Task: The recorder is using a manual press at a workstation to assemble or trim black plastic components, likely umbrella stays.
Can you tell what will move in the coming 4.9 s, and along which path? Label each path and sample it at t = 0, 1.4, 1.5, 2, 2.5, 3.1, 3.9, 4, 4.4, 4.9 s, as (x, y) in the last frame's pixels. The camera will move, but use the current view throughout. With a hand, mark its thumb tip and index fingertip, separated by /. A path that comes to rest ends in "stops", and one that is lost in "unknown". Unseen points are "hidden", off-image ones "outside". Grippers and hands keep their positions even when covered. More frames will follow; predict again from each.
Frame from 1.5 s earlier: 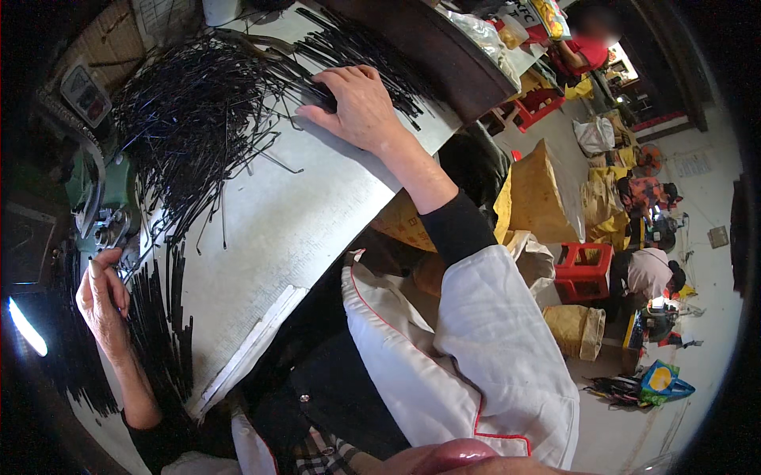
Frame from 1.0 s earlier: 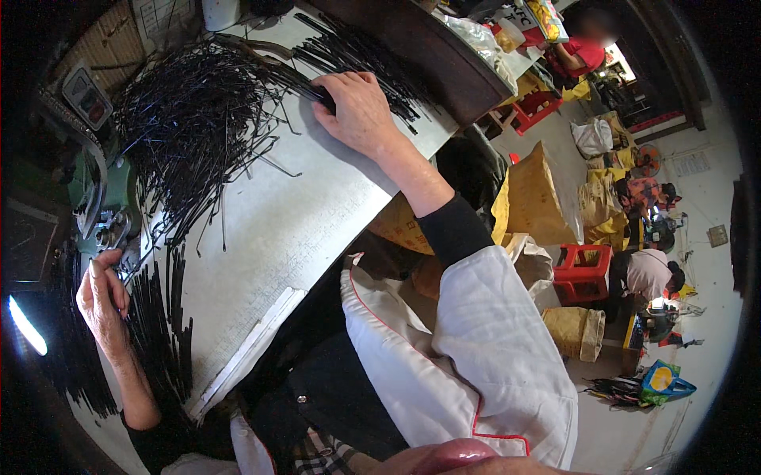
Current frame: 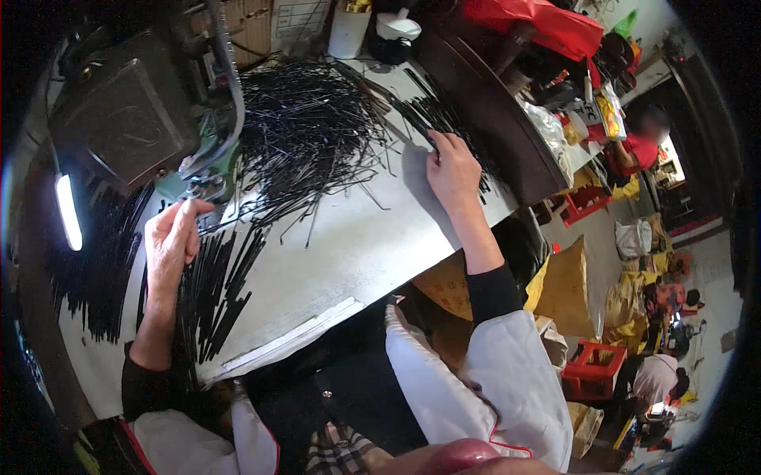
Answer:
small bunch of black plastic strips: (422, 128) (441, 137) (433, 136) (419, 122) (420, 120) (416, 118) (417, 118) (417, 118) (423, 124) hidden
right hand: (437, 154)/(432, 135) (447, 155)/(450, 138) (440, 150)/(445, 132) (418, 124)/(421, 115) (414, 125)/(418, 120) (411, 125)/(416, 120) (412, 124)/(418, 120) (410, 124)/(417, 120) (418, 125)/(423, 118) (427, 80)/(429, 76)

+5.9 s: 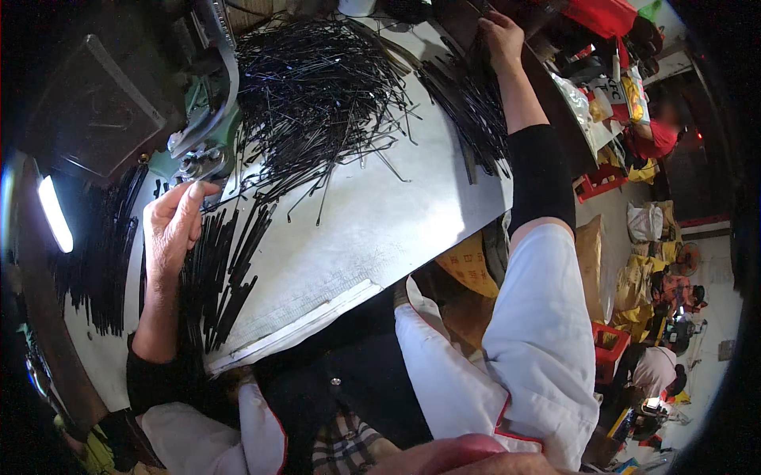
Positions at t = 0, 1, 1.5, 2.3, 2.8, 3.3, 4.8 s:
large bundle of straight black strips: (470, 109) (470, 109) (470, 109) (469, 115) (493, 104) (490, 110) (490, 110)
few flat black strips: (483, 26) (453, 47) hidden hidden hidden hidden hidden
thin bent black rod: hidden hidden hidden hidden hidden (425, 87) (441, 125)
left hand: (199, 184)/(213, 190) (195, 187)/(209, 193) (184, 187)/(198, 193) (195, 184)/(209, 191) (199, 189)/(211, 195) (201, 184)/(214, 192) (187, 173)/(200, 182)
right hand: (480, 21)/(483, 16) (452, 50)/(460, 45) (456, 26)/(458, 27) (458, 94)/(475, 70) (488, 106)/(496, 87) (439, 97)/(445, 82) (431, 130)/(429, 126)

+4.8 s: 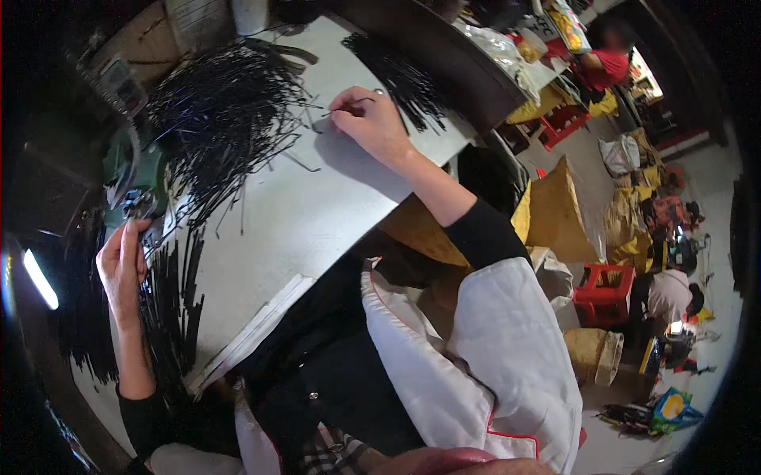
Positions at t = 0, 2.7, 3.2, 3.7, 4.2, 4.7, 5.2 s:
thin bent black rod: (345, 107) (330, 107) (343, 104) (331, 106) (335, 106) (323, 109) (333, 105)

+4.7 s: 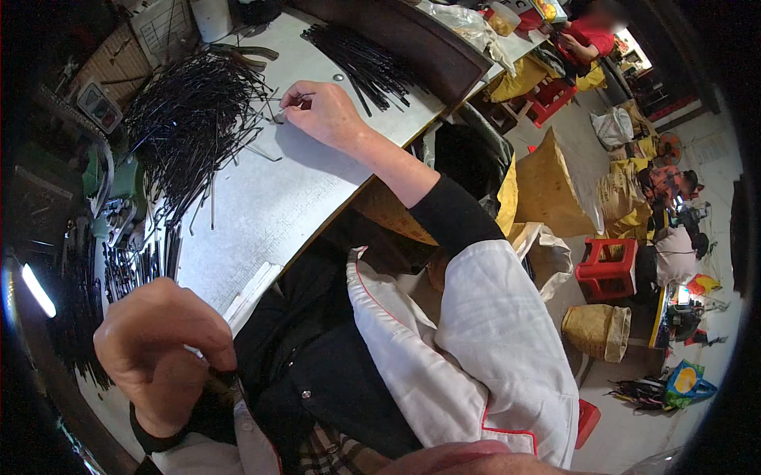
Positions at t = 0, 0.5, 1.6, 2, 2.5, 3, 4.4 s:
thin bent black rod: (291, 97) (301, 93) (299, 104) (290, 121) (280, 110) (252, 142) (182, 196)
left hand: (197, 345)/(208, 323) (250, 337)/(255, 319) (291, 342)/(296, 330) (276, 334)/(276, 322) (242, 291)/(239, 282) (223, 206)/(216, 198) (156, 236)/(150, 232)
right hand: (295, 110)/(291, 106) (298, 107)/(294, 104) (294, 112)/(295, 102) (311, 129)/(302, 115) (308, 121)/(303, 116) (264, 149)/(269, 143) (186, 191)/(183, 184)

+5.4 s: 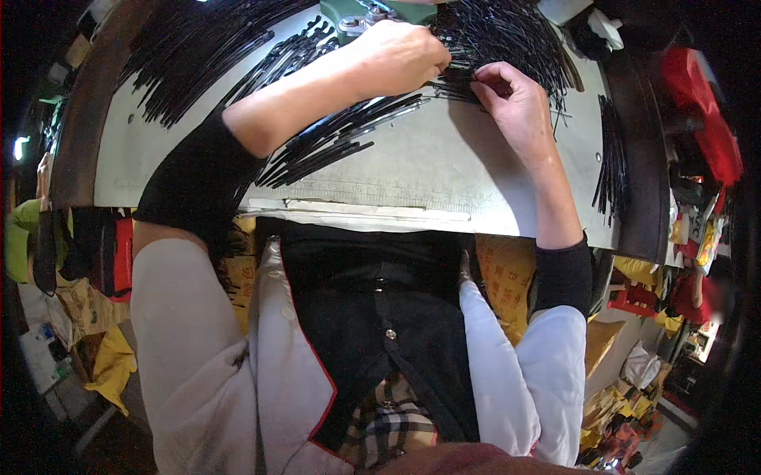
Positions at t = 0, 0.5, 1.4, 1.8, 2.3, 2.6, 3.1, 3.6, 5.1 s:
thin bent black rod: (468, 78) (462, 80) (465, 81) (437, 82) (477, 84) (475, 93) (459, 88) (440, 88) (432, 64)
left hand: (431, 69)/(425, 66) (414, 62)/(412, 57) (407, 88)/(400, 78) (405, 90)/(400, 81) (402, 68)/(397, 57) (415, 67)/(413, 67) (413, 94)/(409, 84) (400, 100)/(392, 96) (360, 67)/(365, 54)
right hand: (476, 84)/(478, 75) (471, 88)/(474, 79) (475, 87)/(477, 80) (450, 90)/(445, 82) (490, 87)/(490, 83) (489, 98)/(487, 90) (474, 97)/(471, 88) (465, 104)/(457, 93) (478, 84)/(467, 71)

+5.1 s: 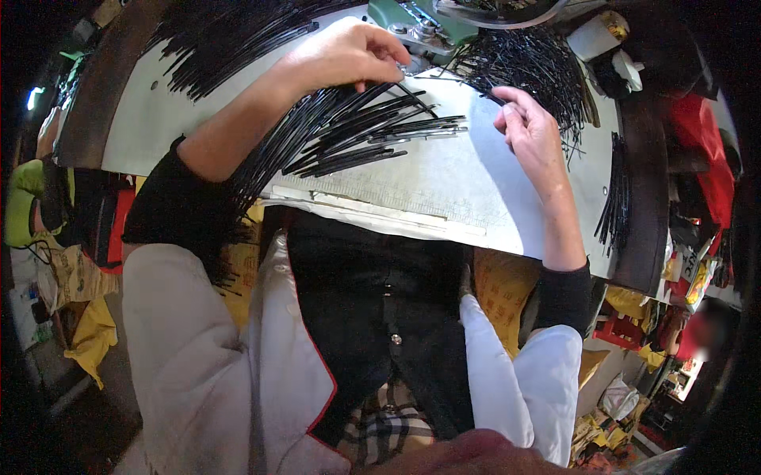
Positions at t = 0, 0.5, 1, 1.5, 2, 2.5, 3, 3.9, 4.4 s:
thin bent black rod: (466, 83) (472, 86) (438, 79) (438, 78) (442, 76) (435, 67) hidden hidden hidden
slim black plastic sleeve: (414, 97) (424, 90) (399, 69) (416, 45) (418, 37) (416, 24) (396, 40) stops
left hand: (403, 75)/(407, 63) (402, 92)/(395, 87) (402, 50)/(401, 49) (403, 47)/(404, 44) (407, 40)/(407, 37) (402, 30)/(403, 27) (390, 27)/(392, 34) (379, 22)/(382, 34) (371, 21)/(376, 33)
right hand: (507, 109)/(498, 95) (519, 120)/(509, 108) (462, 88)/(443, 79) (462, 85)/(443, 74) (462, 78)/(443, 71) (459, 63)/(442, 54) (441, 63)/(424, 53) (443, 62)/(422, 52) (449, 61)/(427, 44)

